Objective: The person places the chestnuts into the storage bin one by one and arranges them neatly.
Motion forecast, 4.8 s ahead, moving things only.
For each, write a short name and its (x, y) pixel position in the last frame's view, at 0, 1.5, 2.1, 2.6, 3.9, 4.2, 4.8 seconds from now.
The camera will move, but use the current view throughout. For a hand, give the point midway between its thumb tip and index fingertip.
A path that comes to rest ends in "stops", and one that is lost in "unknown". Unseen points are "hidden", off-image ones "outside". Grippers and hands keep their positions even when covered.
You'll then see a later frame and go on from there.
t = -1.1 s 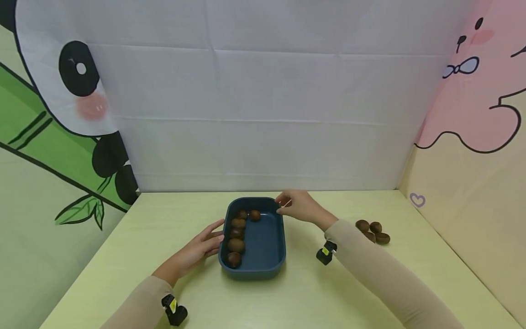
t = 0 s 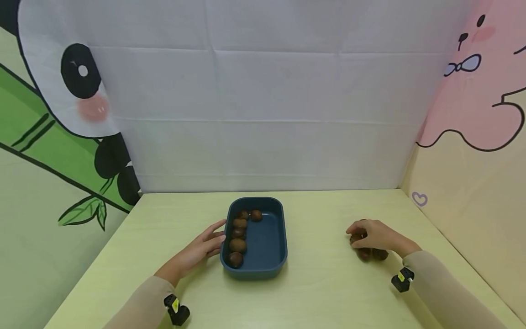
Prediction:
brown chestnut: (356, 239) (325, 219) (268, 203) (250, 210) (254, 222) stops
right hand: (340, 239) (311, 222) (257, 206) (240, 210) (248, 221) (246, 216) (270, 216)

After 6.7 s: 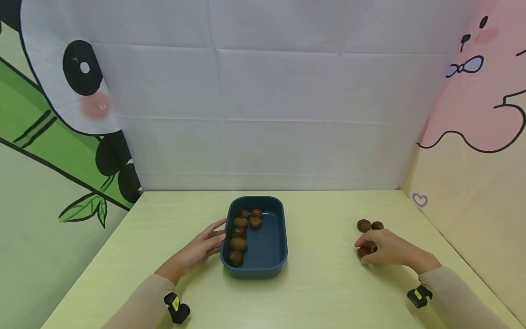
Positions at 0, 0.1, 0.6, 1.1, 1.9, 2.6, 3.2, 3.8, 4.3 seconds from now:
brown chestnut: (364, 251) (363, 249) (331, 228) (287, 219) (255, 229) stops
right hand: (349, 253) (348, 250) (318, 231) (276, 223) (243, 234) (241, 234) (243, 229) (272, 225) (323, 228)

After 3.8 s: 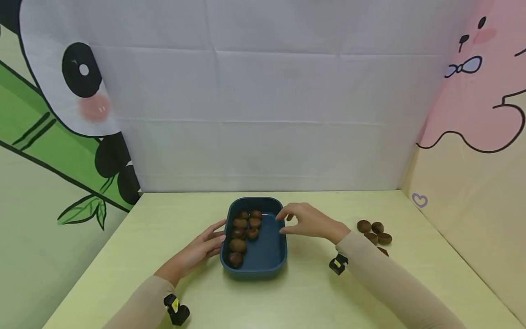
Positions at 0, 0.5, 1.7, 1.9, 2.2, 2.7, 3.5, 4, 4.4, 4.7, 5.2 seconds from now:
brown chestnut: (384, 251) (384, 251) (380, 254) (379, 252) (367, 242) (334, 230) (278, 226) (257, 240) (253, 246) stops
right hand: (271, 226) (323, 229) (366, 254) (365, 251) (356, 243) (323, 232) (268, 229) (246, 242) (244, 248) stops

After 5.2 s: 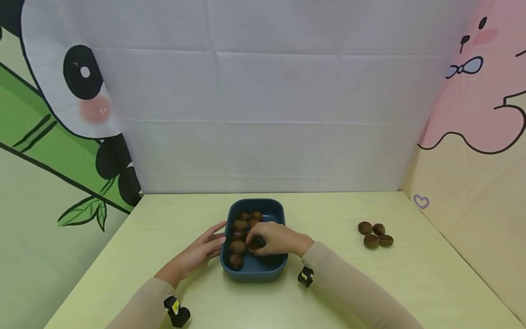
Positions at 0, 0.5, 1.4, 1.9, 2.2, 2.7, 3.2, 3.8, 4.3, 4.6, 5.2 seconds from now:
brown chestnut: (372, 241) (372, 241) (372, 241) (371, 241) (371, 241) (362, 236) (323, 228) (279, 235) (257, 256) (253, 262) (250, 263)
right hand: (245, 248) (262, 236) (347, 228) (358, 239) (358, 241) (349, 237) (312, 230) (269, 238) (246, 258) (242, 262) (243, 263)

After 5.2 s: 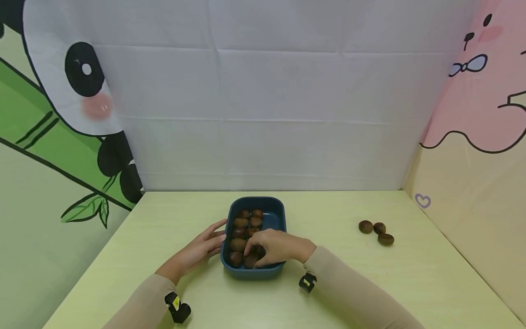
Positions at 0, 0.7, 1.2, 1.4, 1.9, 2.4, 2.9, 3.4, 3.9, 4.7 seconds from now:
brown chestnut: (366, 227) (366, 227) (365, 226) (365, 226) (365, 225) (364, 225) (354, 219) (320, 212) (286, 213) (266, 226)
right hand: (244, 260) (268, 239) (318, 223) (334, 220) (351, 223) (350, 225) (340, 219) (308, 213) (275, 216) (255, 228)

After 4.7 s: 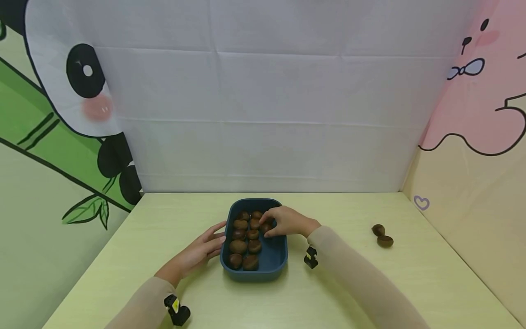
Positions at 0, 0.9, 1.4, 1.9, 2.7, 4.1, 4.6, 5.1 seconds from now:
brown chestnut: (378, 230) (378, 230) (378, 230) (378, 230) (379, 229) (362, 219) (335, 214) (305, 217)
right hand: (255, 230) (255, 230) (266, 218) (313, 214) (368, 226) (350, 217) (325, 214) (295, 217)

